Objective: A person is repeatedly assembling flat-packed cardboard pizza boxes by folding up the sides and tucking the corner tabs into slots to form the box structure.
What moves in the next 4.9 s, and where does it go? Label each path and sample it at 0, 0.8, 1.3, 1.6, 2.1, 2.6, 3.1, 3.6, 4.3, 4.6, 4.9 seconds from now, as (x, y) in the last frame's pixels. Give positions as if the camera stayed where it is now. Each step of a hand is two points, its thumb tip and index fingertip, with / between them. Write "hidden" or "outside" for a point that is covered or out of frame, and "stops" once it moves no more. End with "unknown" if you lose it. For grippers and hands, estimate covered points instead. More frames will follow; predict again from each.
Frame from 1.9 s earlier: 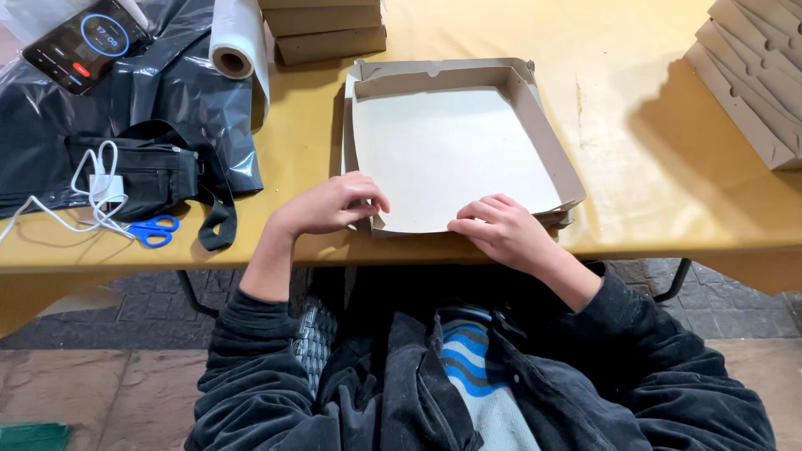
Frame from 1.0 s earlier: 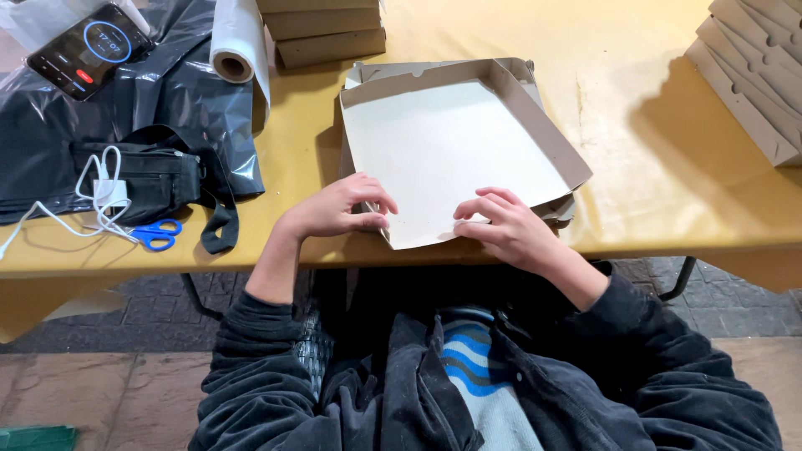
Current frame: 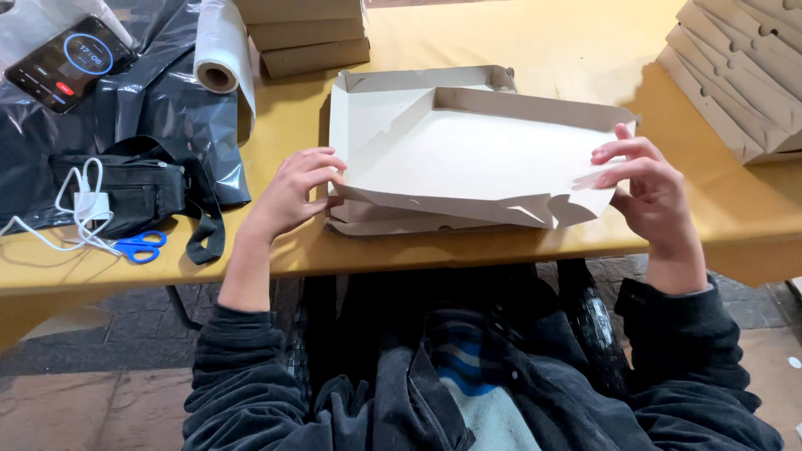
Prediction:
brown cardboard pizza box tray with white inside: (482, 160) (463, 153) (469, 157) (473, 161) (470, 176) (462, 161) (447, 136) (442, 127) (457, 128) (447, 139) (442, 142)
left hand: (340, 204)/(341, 192) (354, 257)/(383, 226) (371, 233)/(383, 239) (391, 239)/(395, 239) (435, 280)/(433, 275) (482, 271)/(474, 268) (487, 227)/(479, 226) (474, 216)/(475, 211) (402, 185)/(395, 194) (368, 203)/(386, 213) (344, 206)/(362, 217)
right hand: (598, 191)/(602, 185) (571, 180)/(561, 152) (584, 167)/(568, 141) (597, 160)/(590, 142) (597, 157)/(596, 148) (594, 146)/(601, 144) (538, 182)/(542, 153) (492, 232)/(484, 219) (524, 217)/(532, 198) (540, 205)/(543, 190) (540, 201)/(538, 186)

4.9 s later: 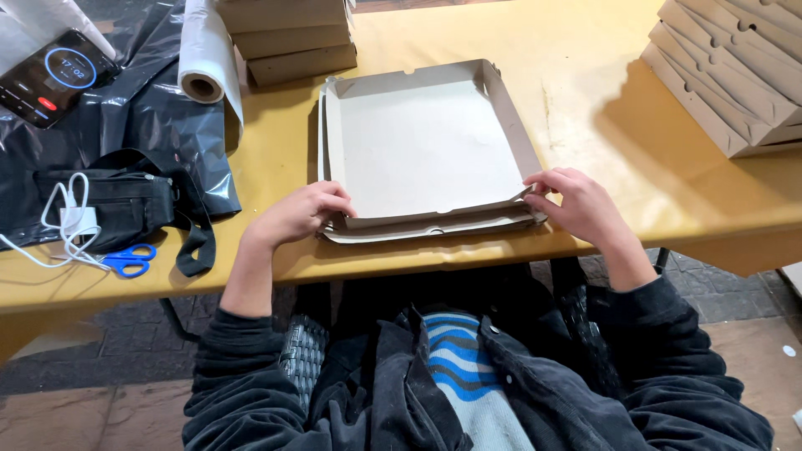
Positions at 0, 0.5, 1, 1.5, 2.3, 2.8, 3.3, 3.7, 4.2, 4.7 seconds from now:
brown cardboard pizza box tray with white inside: (429, 143) (425, 145) (423, 146) (421, 154) (423, 158) (423, 155) stops
left hand: (333, 210)/(352, 221) (348, 204)/(358, 211) (351, 224)/(340, 216) (354, 229)/(348, 223) (362, 252)/(357, 202) (360, 253)/(356, 199) (375, 234)/(379, 210) (494, 242)/(502, 222) (514, 242)/(528, 213) (517, 237)/(528, 210)
right hand: (528, 199)/(526, 184) (522, 200)/(520, 186) (532, 186)/(528, 187) (517, 212)/(524, 213) (521, 220)/(510, 192) (516, 223)/(513, 189) (530, 213)/(523, 183) (707, 98)/(710, 84) unknown

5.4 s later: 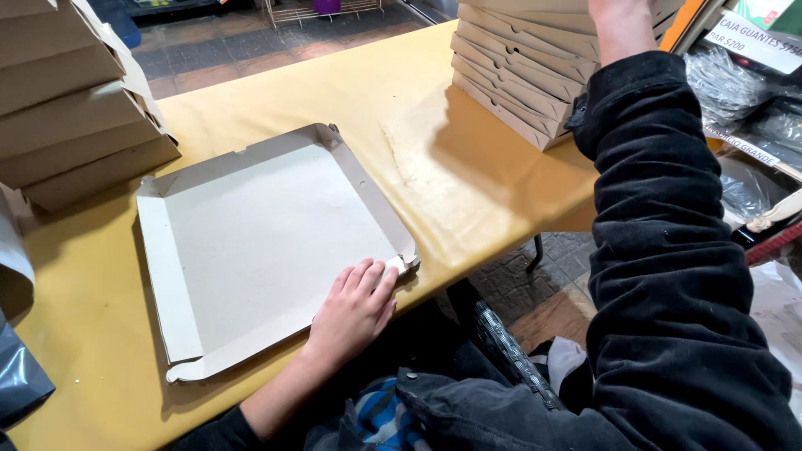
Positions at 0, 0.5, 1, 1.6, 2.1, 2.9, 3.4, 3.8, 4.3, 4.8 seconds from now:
brown cardboard pizza box tray with white inside: hidden hidden hidden (305, 103) (254, 237) (270, 236) (272, 235) (271, 234) (269, 239) (268, 245)
left hand: (395, 302)/(396, 270) (395, 302)/(396, 271) (394, 307)/(394, 275) (388, 318)/(391, 289) (379, 305)/(381, 290) (380, 257)/(380, 246) (383, 253)/(384, 237) (373, 264)/(367, 249) (217, 312)/(230, 308) (185, 334)/(200, 336)
right hand: (603, 123)/(616, 126) (619, 137)/(631, 147) outside/(553, 12) (422, 112)/(434, 114) (352, 261)/(364, 265) (391, 247)/(386, 239) (387, 250)/(387, 230) (402, 245)/(392, 224) (367, 264)/(354, 259) (258, 339)/(250, 332)

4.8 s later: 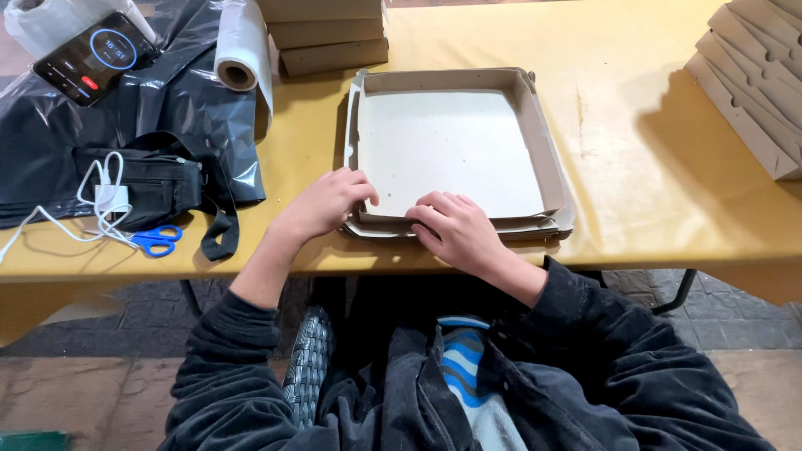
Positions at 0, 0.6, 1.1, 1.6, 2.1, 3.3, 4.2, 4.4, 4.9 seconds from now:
brown cardboard pizza box tray with white inside: (451, 150) (454, 155) (488, 164) (524, 157) (497, 155) (474, 165) (453, 125) stops
left hand: (357, 197)/(366, 205) (378, 198)/(381, 199) (379, 194)/(385, 184) (380, 199)/(380, 189) (391, 236)/(413, 241) (470, 272)/(465, 264) (506, 221)/(510, 208) (503, 215)/(508, 206) (502, 214)/(504, 205)
right hand: (414, 224)/(411, 215) (429, 228)/(414, 225) (504, 228)/(489, 224) (627, 196)/(606, 192) (612, 173)/(611, 156) (606, 161)/(615, 145) (515, 217)/(516, 193) (515, 214)/(515, 191) (513, 216)/(513, 187)

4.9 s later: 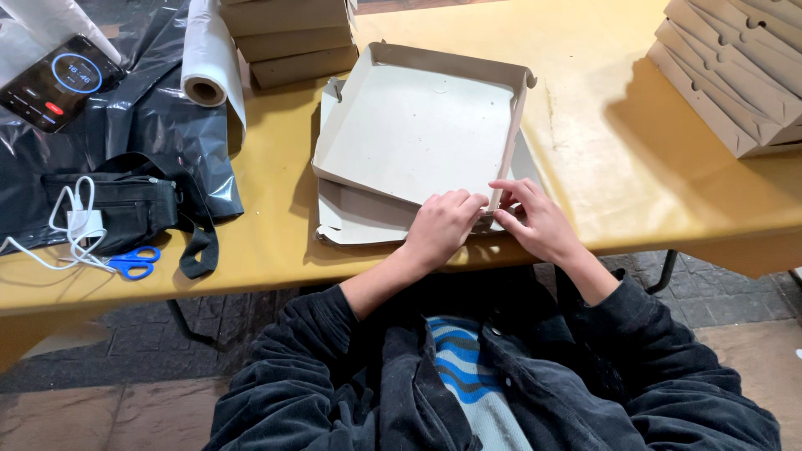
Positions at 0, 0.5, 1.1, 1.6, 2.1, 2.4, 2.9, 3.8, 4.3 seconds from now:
brown cardboard pizza box tray with white inside: (426, 128) (424, 125) (440, 137) (428, 152) (422, 155) (422, 155) (425, 154) (418, 156) (418, 156)
left hand: (482, 212)/(483, 203) (481, 212)/(478, 201) (427, 205)/(416, 205) (357, 214)/(366, 222) (344, 209)/(353, 212) (346, 209)/(360, 201) (345, 210)/(353, 207) (349, 210)/(348, 209) (324, 210)/(344, 210)
right hand: (492, 213)/(490, 185) (506, 203)/(502, 192) (544, 176)/(543, 180) (536, 181)/(532, 176) (514, 194)/(511, 191) (509, 198)/(507, 196) (510, 202)/(506, 203) (504, 215)/(500, 207) (505, 210)/(500, 209)

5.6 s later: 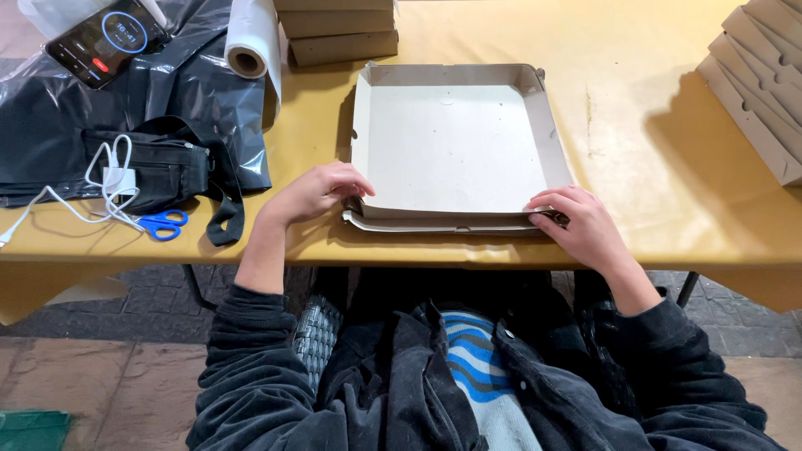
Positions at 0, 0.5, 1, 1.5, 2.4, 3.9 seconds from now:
left hand: (360, 192)/(370, 196) (365, 191)/(362, 199) (375, 191)/(378, 201) (373, 219)/(368, 207) (388, 234)/(382, 186) (394, 237)/(396, 198)
right hand: (531, 217)/(530, 208) (530, 219)/(529, 209) (531, 214)/(530, 209) (540, 209)/(540, 218) (535, 236)/(526, 205) (533, 235)/(523, 203)

